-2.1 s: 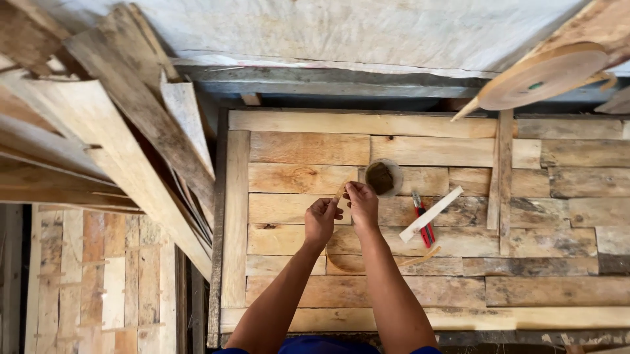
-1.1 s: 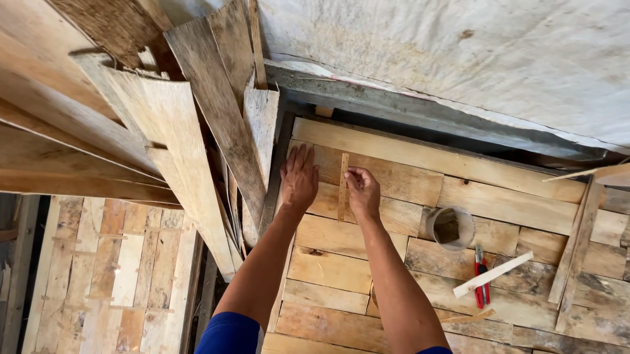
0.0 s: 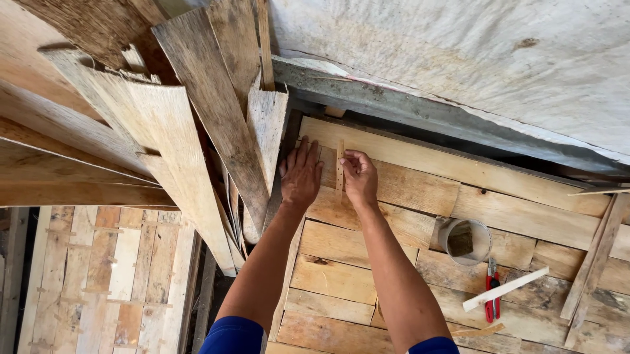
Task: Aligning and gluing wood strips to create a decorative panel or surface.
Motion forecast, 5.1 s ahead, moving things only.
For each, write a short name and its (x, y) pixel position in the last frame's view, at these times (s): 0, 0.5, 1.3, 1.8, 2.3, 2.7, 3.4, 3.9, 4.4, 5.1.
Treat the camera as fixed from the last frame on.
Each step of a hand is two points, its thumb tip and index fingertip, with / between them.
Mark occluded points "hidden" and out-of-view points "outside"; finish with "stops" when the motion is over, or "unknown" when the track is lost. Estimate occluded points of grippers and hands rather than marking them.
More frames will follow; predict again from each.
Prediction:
short strip of brown paper tape: (341, 167) (338, 167) (319, 159) (317, 161) (319, 160) (316, 155) stops
left hand: (321, 164)/(313, 142) (318, 163)/(310, 142) (312, 165)/(302, 139) (316, 162)/(307, 139) (312, 165)/(307, 139) (311, 167)/(307, 139) (311, 166)/(298, 137) (310, 166)/(299, 137) (314, 166)/(312, 146) (313, 166)/(313, 149)
right hand: (341, 160)/(342, 154) (337, 160)/(341, 154) (321, 153)/(329, 153) (319, 154)/(327, 152) (321, 156)/(328, 153) (316, 138)/(322, 135) (308, 136)/(324, 139) (306, 136)/(324, 140) (313, 136)/(323, 139) (312, 137)/(322, 139)

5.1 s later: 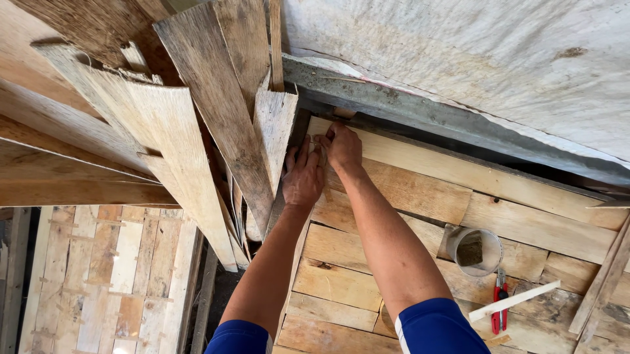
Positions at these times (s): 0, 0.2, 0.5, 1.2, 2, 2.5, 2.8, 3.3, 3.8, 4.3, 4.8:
left hand: (319, 167)/(318, 150) (319, 166)/(318, 150) (319, 165)/(318, 148) (319, 165)/(318, 149) (314, 164)/(310, 148) (315, 162)/(311, 145) (308, 164)/(314, 146) (316, 160)/(312, 170) (318, 164)/(317, 170) (320, 163)/(316, 169) (327, 162)/(324, 163)
right hand: (318, 137)/(329, 140) (316, 138)/(329, 140) (316, 137)/(329, 139) (311, 136)/(329, 137) (315, 141)/(329, 137) (322, 152)/(327, 150) (325, 191)/(331, 183) (322, 183)/(327, 182) (323, 144)/(328, 140) (312, 145)/(327, 137) (310, 145)/(325, 137)

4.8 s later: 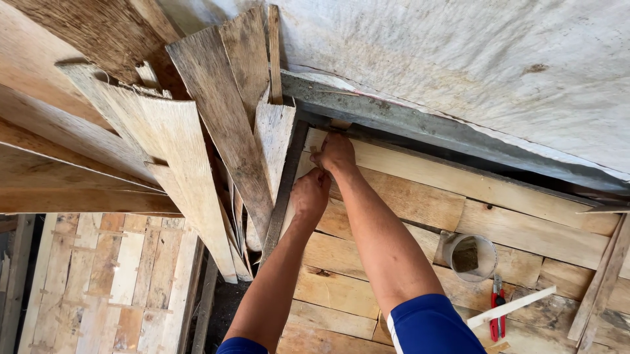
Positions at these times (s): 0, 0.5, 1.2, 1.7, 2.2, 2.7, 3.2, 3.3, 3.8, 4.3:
short strip of brown paper tape: (320, 165) (319, 166) (319, 166) (320, 169) (321, 171) (321, 171) (321, 172) (322, 173) (327, 199) (385, 235)
left hand: (327, 176)/(324, 177) (328, 177)/(326, 175) (327, 179)/(323, 178) (333, 191)/(329, 185) (325, 190)/(321, 186) (324, 191)/(321, 189) (324, 194)/(322, 194) (323, 195)/(321, 194) (328, 206)/(324, 206) (376, 244)/(373, 241)
right hand: (310, 160)/(324, 153) (311, 161)/(328, 148) (312, 161)/(329, 149) (308, 163)/(324, 144) (309, 162)/(323, 151) (309, 154)/(324, 151) (309, 149)/(324, 155) (315, 142)/(324, 152) (335, 189)/(334, 190) (390, 231)/(391, 230)

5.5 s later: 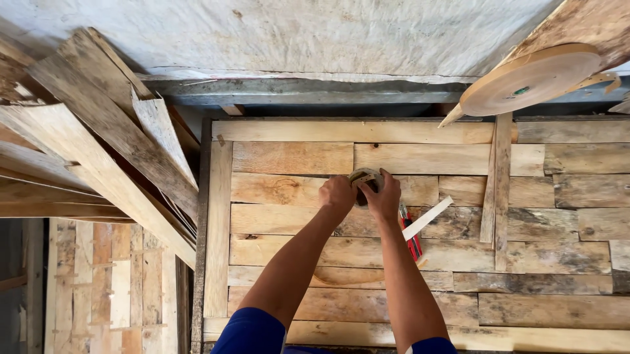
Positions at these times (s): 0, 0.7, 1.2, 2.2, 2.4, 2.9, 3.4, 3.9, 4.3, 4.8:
short strip of brown paper tape: (358, 180) (354, 185) (334, 194) (236, 177) (229, 167) (229, 161) stops
left hand: (356, 185)/(346, 191) (352, 189)/(345, 196) (325, 202)/(321, 210) (223, 187)/(224, 190) (216, 178)/(217, 181) (223, 175)/(228, 175) stops
right hand: (362, 184)/(383, 168) (361, 180)/(381, 175) (376, 183)/(380, 180) (245, 166)/(250, 165) (236, 157)/(242, 157) (233, 148)/(235, 147) (234, 149)/(236, 148) (233, 149)/(236, 149) (234, 150)/(237, 149) (242, 146)/(241, 143)

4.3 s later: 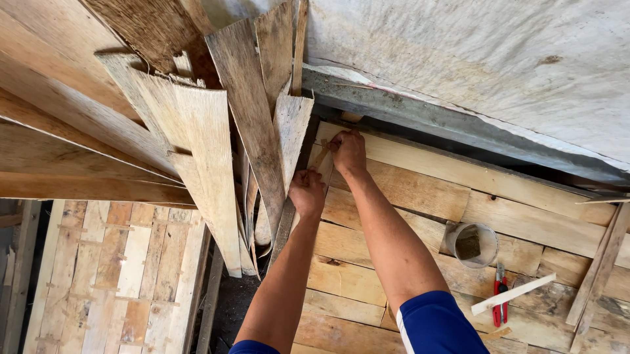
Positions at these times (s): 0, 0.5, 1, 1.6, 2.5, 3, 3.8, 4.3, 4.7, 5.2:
left hand: (313, 169)/(315, 173) (313, 171)/(315, 172) (314, 172)/(315, 173) (315, 169)/(316, 172) (315, 169)/(316, 172) (326, 171)/(322, 174) (329, 175)/(327, 174) stops
right hand: (330, 144)/(333, 145) (337, 141)/(336, 138) (328, 144)/(339, 140) (328, 149)/(339, 138) (320, 154)/(337, 138) (321, 154)/(338, 135) (322, 148)/(340, 135) (325, 150)/(342, 137) (329, 145)/(343, 137) (334, 139)/(344, 135)

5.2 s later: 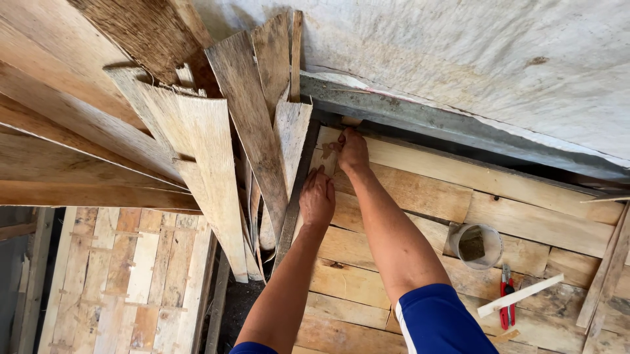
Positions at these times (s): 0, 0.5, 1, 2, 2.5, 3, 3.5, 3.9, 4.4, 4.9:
short strip of brown paper tape: (331, 162) (330, 163) (326, 166) (344, 257) (364, 288) (381, 295) (409, 296) (433, 287) (477, 262) (482, 244)
left hand: (329, 180)/(327, 179) (329, 180)/(326, 178) (323, 182)/(324, 179) (339, 266)/(339, 262) (358, 296)/(355, 293) (374, 303)/(371, 301) (400, 304)/(397, 302) (426, 294)/(423, 290) (462, 266)/(452, 264) (473, 243)/(464, 242)
right hand: (332, 144)/(342, 141) (336, 143)/(341, 142) (340, 140)/(337, 138) (347, 261)/(345, 259) (370, 286)/(370, 287) (388, 291)/(387, 293) (418, 295)/(417, 295) (430, 291)/(438, 280) (466, 265)/(472, 263) (488, 247)/(492, 244)

